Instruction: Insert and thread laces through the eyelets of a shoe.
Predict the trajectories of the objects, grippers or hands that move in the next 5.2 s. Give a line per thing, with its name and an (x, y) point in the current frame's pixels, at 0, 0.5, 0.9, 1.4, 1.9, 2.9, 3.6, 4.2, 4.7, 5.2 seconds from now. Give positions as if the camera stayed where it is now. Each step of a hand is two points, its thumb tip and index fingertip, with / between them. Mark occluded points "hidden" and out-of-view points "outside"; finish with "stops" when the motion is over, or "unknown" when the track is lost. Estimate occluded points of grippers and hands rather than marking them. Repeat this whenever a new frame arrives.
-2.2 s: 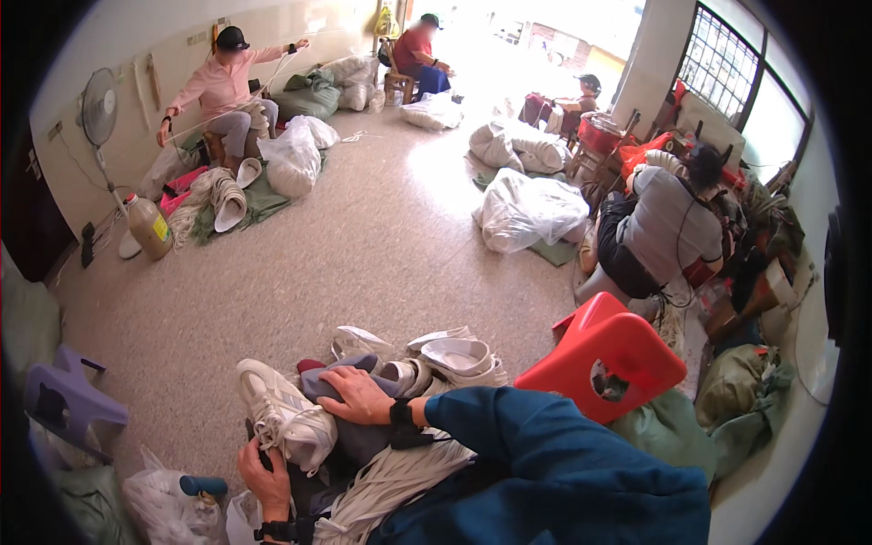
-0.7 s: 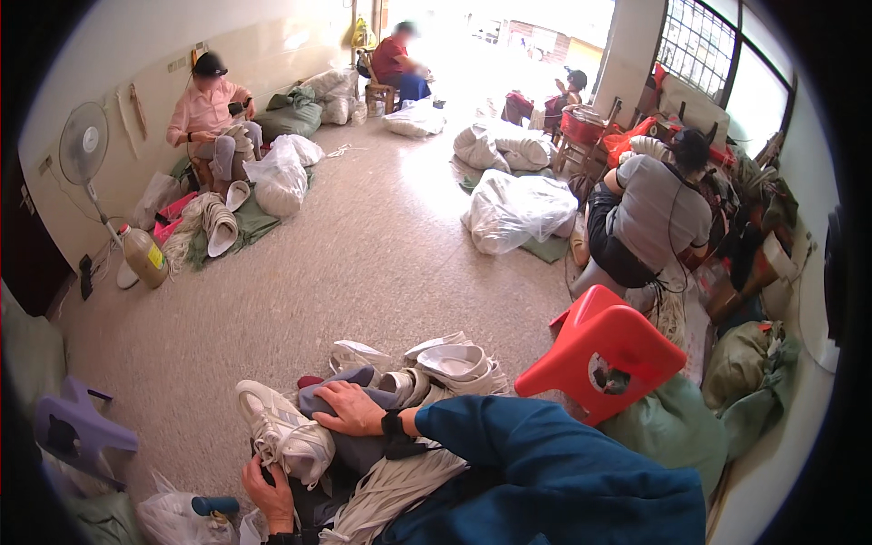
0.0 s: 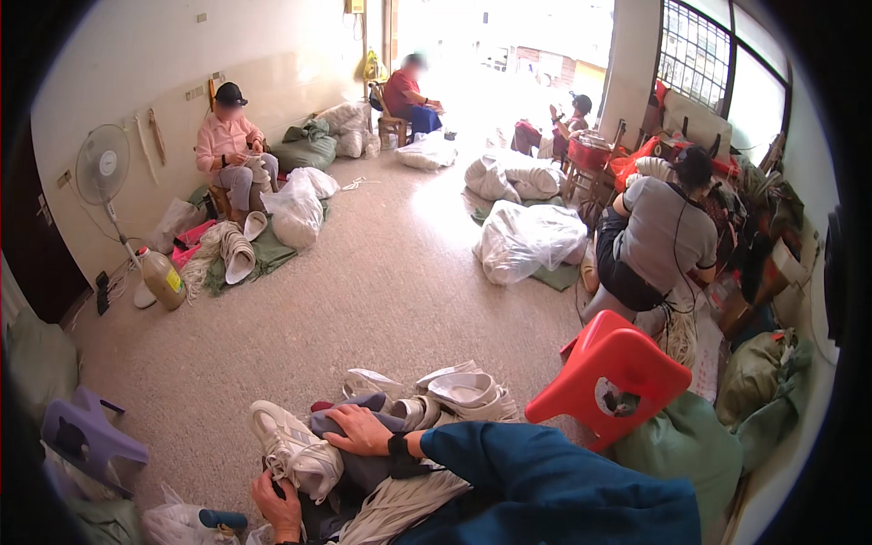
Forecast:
laced cream shoe upper: (296, 450) (251, 454) (240, 489) (255, 471) (258, 472) (326, 459) (354, 453) (378, 425) (443, 329) (428, 342)
laced cream shoe upper: hidden (282, 442) (282, 442) (281, 442) (263, 430) (353, 431) (376, 449) (387, 459) (432, 346) hidden
left hand: (284, 479)/(270, 473) (239, 480)/(237, 471) (233, 517)/(232, 508) (233, 498)/(229, 490) (238, 505)/(234, 499) (295, 476)/(293, 466) (322, 477)/(316, 467) (330, 492)/(328, 483) (293, 486)/(288, 477) (286, 475)/(283, 468)
right hand: (328, 437)/(327, 413) (333, 432)/(328, 408) (325, 451)/(317, 430) (309, 437)/(306, 428) (292, 420)/(291, 407) (371, 427)/(359, 430) (382, 448)/(359, 449) (427, 418)/(391, 411) (464, 333)/(451, 325) (455, 359)/(440, 349)

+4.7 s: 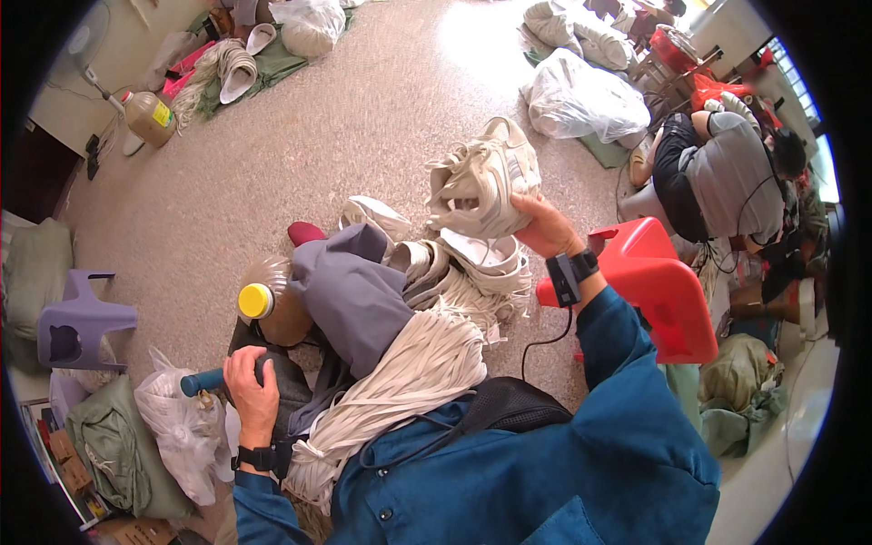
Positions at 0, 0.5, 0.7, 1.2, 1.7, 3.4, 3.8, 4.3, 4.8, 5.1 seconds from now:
laced cream shoe upper: (482, 177) (458, 190) (411, 226) (281, 340) (293, 341) (260, 377) (275, 354) (275, 354) (396, 161) (465, 191)
laced cream shoe upper: (470, 207) hidden hidden hidden hidden hidden hidden hidden hidden (466, 178)
left hand: (264, 364)/(259, 353) (257, 353)/(253, 344) (302, 332)/(284, 303) (255, 380)/(238, 359) (264, 387)/(252, 374) (227, 461)/(237, 444) (197, 457)/(201, 453) (184, 447)/(180, 443) (202, 405)/(188, 385) (254, 390)/(244, 369)
right hand: (510, 193)/(493, 174) (490, 223)/(471, 202) (466, 266)/(428, 230) (331, 355)/(299, 336) (335, 356)/(306, 337) unknown

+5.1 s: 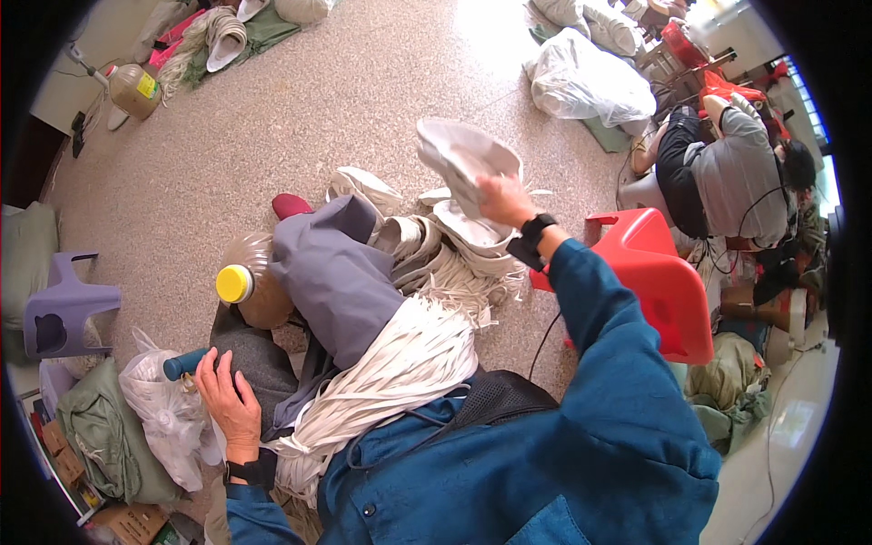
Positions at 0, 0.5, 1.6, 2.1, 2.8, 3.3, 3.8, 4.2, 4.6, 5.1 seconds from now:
laced cream shoe upper: (467, 166) (471, 223) hidden hidden hidden hidden hidden hidden hidden hidden
laced cream shoe upper: (470, 153) (468, 211) hidden hidden hidden hidden hidden hidden hidden hidden
open white plastic bag: (213, 443) hidden (272, 417) (216, 444) (215, 433) (230, 427) (235, 425) (224, 414) (230, 424) (264, 427)
left hand: (238, 376)/(227, 354) (238, 370)/(228, 350) (282, 446)/(267, 449) (196, 482)/(199, 478) (202, 485)/(200, 482) (274, 418)/(270, 413) (277, 408)/(241, 398) (249, 387)/(222, 385) (268, 389)/(254, 373) (301, 362)/(298, 352)
right hand: (483, 201)/(483, 196) (471, 250)/(471, 243) (426, 190)/(420, 179) (268, 249)/(258, 244) (225, 362)/(213, 355) (226, 357)/(222, 342) (253, 337)/(252, 332) (254, 341)/(252, 336) stops

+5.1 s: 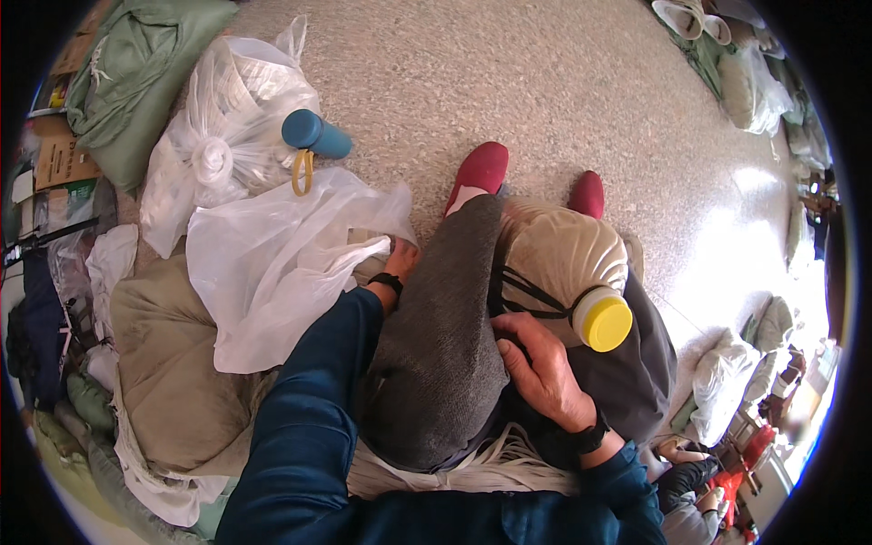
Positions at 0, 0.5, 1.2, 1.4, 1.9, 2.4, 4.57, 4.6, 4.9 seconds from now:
open white plastic bag: (293, 266) (294, 250) (283, 262) (284, 255) (274, 255) (273, 351) stops
stack of unlaced cream shoe uppers: (371, 256) (356, 254) (329, 271) (341, 258) (321, 256) (165, 243) (564, 428) (568, 423) (587, 449)
left hand: (401, 268)/(408, 255) (367, 296)/(371, 276) (317, 281)/(289, 256) (321, 272)/(304, 239) (303, 261)/(300, 229) (115, 328)/(119, 288) (606, 392)/(505, 355) (610, 386)/(508, 348) (588, 462)/(573, 336)
right hand: (502, 346)/(500, 325) (505, 349)/(504, 328) (507, 346)/(504, 326) (507, 345)/(504, 324) (506, 342)/(502, 323) (547, 416)/(545, 397) (526, 483)/(544, 483) (532, 478)/(551, 478) (578, 489)/(634, 481)

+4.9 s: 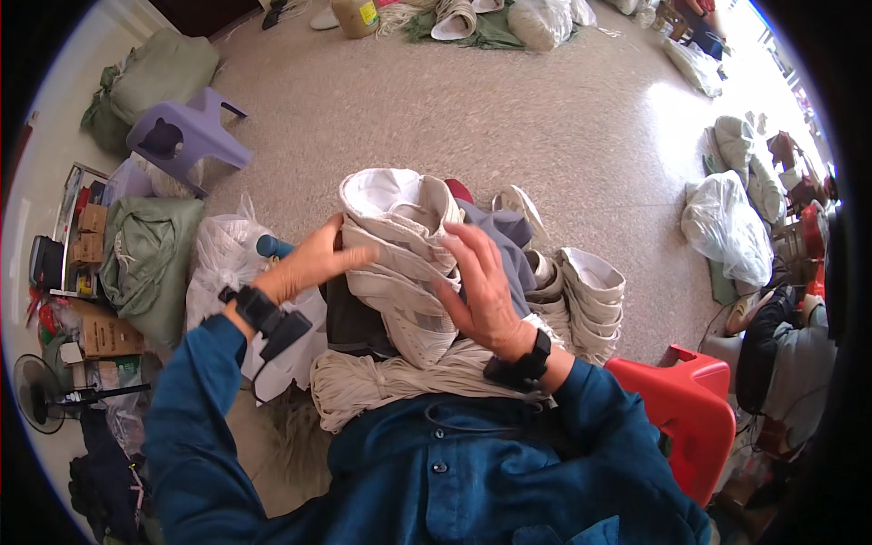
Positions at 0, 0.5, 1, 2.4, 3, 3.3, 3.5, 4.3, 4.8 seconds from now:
stack of unlaced cream shoe uppers: (402, 256) (402, 262) (400, 294) (401, 246) (407, 243) (404, 246) stops
single cream shoelace: hidden hidden hidden hidden hidden hidden hidden (518, 318) (517, 218)
left hand: (378, 247)/(364, 221) (381, 305)/(349, 270) (364, 277)/(342, 241) (398, 321)/(371, 266) (392, 304)/(378, 251) (380, 314)/(362, 278) (390, 338)/(377, 323) (397, 359)/(403, 369) (160, 158)/(174, 171)
right hand: (431, 290)/(436, 243) (399, 285)/(420, 264) (436, 251)/(415, 246) (430, 276)/(435, 228) (446, 286)/(429, 243) (447, 303)/(439, 261) (455, 319)/(460, 297) (660, 257)/(647, 266) (779, 311)/(763, 330)

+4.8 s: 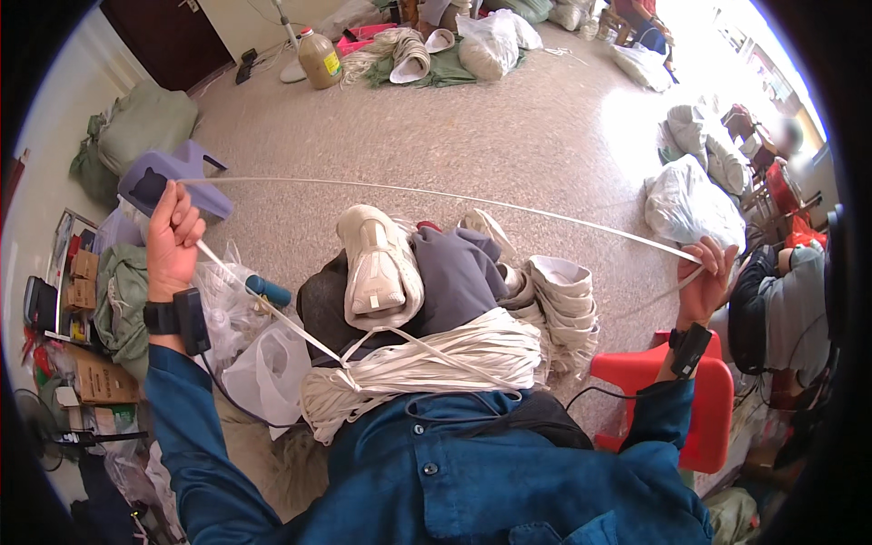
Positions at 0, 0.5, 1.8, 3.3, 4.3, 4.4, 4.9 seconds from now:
single cream shoelace: (443, 195) (471, 316) (424, 285) (408, 282) (404, 285) (393, 291) (384, 283)
left hand: (167, 186)/(179, 197) (224, 326)/(219, 331) (411, 301)/(401, 284) (421, 307)/(410, 285) (400, 288)/(406, 303) (373, 308)/(382, 325) (344, 278)/(332, 269)
right hand: (736, 245)/(724, 267) (733, 269)/(730, 263) (433, 290)/(440, 287) (416, 278)/(414, 271) (415, 285)/(420, 278) (415, 281)/(415, 270) (411, 280)/(409, 266)

